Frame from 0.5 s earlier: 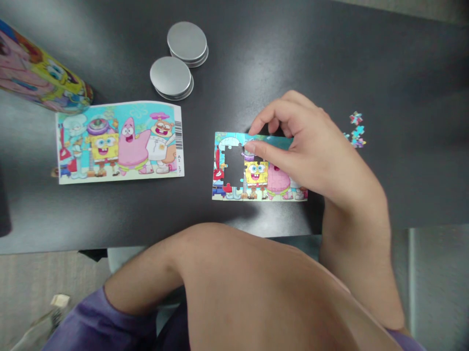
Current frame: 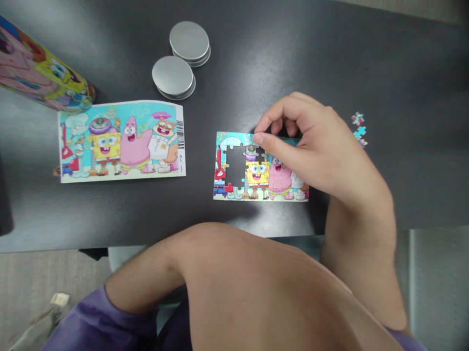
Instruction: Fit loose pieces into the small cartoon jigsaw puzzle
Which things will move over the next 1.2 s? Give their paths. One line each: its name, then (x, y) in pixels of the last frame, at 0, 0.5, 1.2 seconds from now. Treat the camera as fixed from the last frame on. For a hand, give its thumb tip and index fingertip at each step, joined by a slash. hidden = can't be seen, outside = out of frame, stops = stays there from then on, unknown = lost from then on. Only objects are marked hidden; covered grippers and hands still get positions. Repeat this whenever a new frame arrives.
right hand: (259, 138)/(256, 138) (260, 142)/(256, 145) (261, 147)/(256, 143)

